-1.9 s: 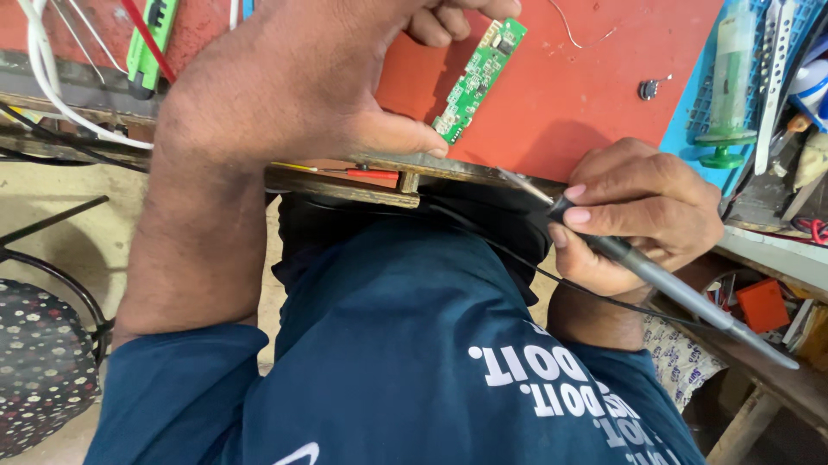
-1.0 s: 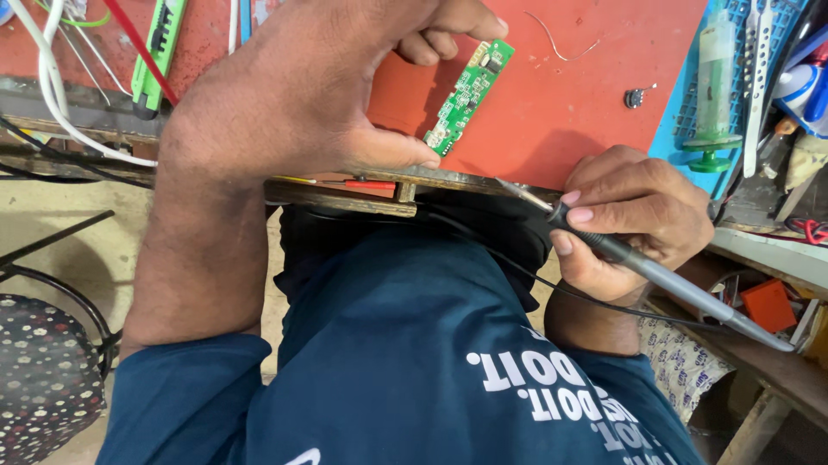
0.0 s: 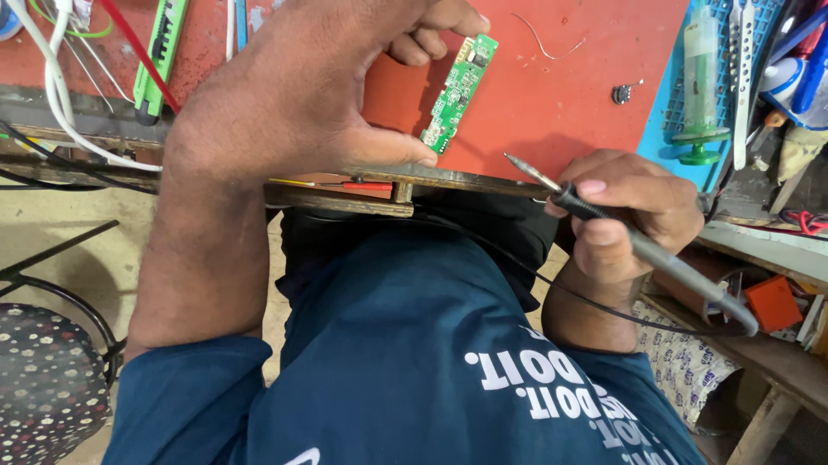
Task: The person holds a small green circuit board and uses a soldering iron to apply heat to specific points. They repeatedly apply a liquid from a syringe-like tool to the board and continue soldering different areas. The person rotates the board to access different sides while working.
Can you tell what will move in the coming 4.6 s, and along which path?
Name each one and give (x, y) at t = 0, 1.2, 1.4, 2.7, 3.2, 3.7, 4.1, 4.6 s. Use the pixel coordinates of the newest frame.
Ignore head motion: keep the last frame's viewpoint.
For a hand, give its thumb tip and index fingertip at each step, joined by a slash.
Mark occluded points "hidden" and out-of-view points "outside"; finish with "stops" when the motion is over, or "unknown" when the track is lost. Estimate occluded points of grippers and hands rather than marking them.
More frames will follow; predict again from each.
small green circuit board: (459, 94) (524, 160) (526, 160) (414, 151) (455, 54) (472, 50) stops
gray and black soldering iron: (624, 236) (645, 210) (648, 208) (565, 230) (675, 178) (701, 227) (652, 202) (649, 194)
clear syringe with green plunger: (700, 83) (700, 83) (700, 83) (700, 83) (693, 76) (625, 160) (576, 143) (571, 134)
left hand: (420, 170)/(451, 17) (493, 191)/(510, 113) (501, 184)/(509, 129) (416, 165)/(403, 96) (443, 96)/outside (464, 128)/(471, 29) (456, 122)/(464, 29) (459, 120)/(462, 28)
right hand: (605, 233)/(594, 181) (556, 180)/(636, 141) (554, 189)/(635, 142) (489, 194)/(556, 176) (683, 98)/(736, 90) (665, 186)/(730, 198) (626, 150)/(677, 167) (624, 144)/(673, 162)

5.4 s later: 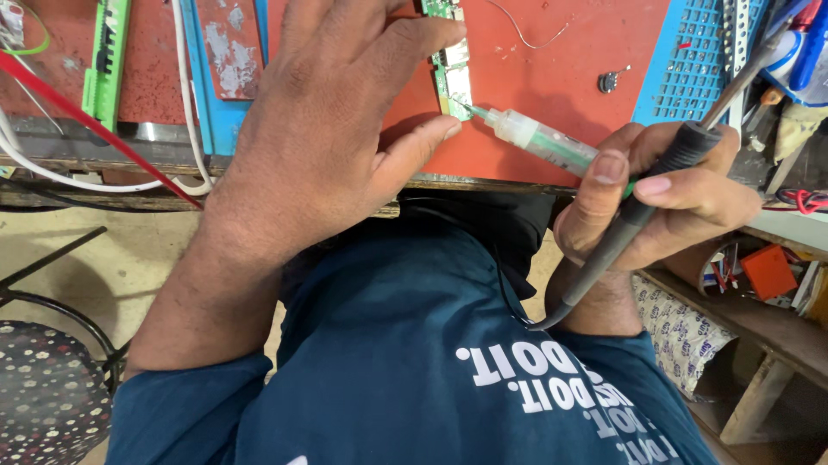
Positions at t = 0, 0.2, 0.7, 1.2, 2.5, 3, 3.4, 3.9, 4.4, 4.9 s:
small green circuit board: (450, 54) (453, 55) (453, 54) (454, 57) (454, 54) (455, 55) (454, 54) (455, 54) (459, 55) (478, 56)
gray and black soldering iron: (640, 207) (640, 205) (641, 205) (651, 208) (655, 211) (657, 212) (653, 203) (655, 203) (747, 191) (739, 172)
clear syringe with green plunger: (554, 146) (555, 144) (555, 144) (564, 149) (568, 154) (571, 155) (565, 141) (569, 143) (790, 72) (741, 30)
left hand: (443, 126)/(436, 44) (447, 125)/(438, 41) (448, 127)/(440, 41) (446, 128)/(438, 42) (441, 128)/(436, 40) (441, 130)/(436, 42) (443, 130)/(436, 38) (444, 129)/(441, 39) (452, 132)/(430, 24) (440, 96)/(469, 21)
right hand: (611, 153)/(661, 177) (609, 151)/(659, 172) (610, 150)/(663, 173) (620, 156)/(670, 178) (625, 160)/(680, 183) (632, 158)/(686, 184) (628, 149)/(682, 172) (629, 148)/(681, 173) (767, 73)/outside (696, 91)/(808, 81)

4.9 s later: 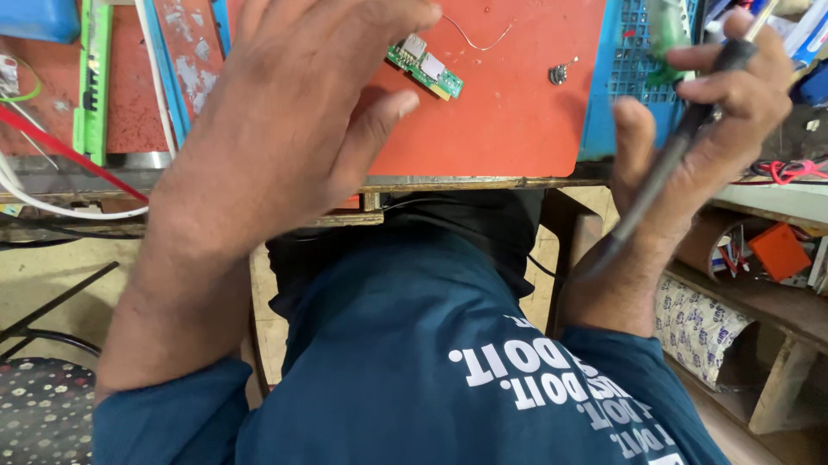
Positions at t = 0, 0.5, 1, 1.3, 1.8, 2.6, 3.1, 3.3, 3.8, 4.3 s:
gray and black soldering iron: (675, 145) (604, 211) (557, 197) (550, 194) (554, 202) (541, 207) (537, 211) (603, 174) (612, 164) (611, 163)
left hand: (391, 104)/(401, 35) (389, 98)/(401, 69) (397, 96)/(400, 76) (397, 95)/(399, 77) (396, 91)/(401, 77) (401, 88)/(401, 85) stops
right hand: (624, 75)/(721, 54) (563, 174)/(589, 143) (486, 135)/(503, 111) (481, 142)/(500, 118) (487, 153)/(510, 127) (476, 156)/(502, 137) (482, 156)/(509, 139) (539, 115)/(568, 106) (550, 109)/(573, 93) (547, 106)/(571, 90)

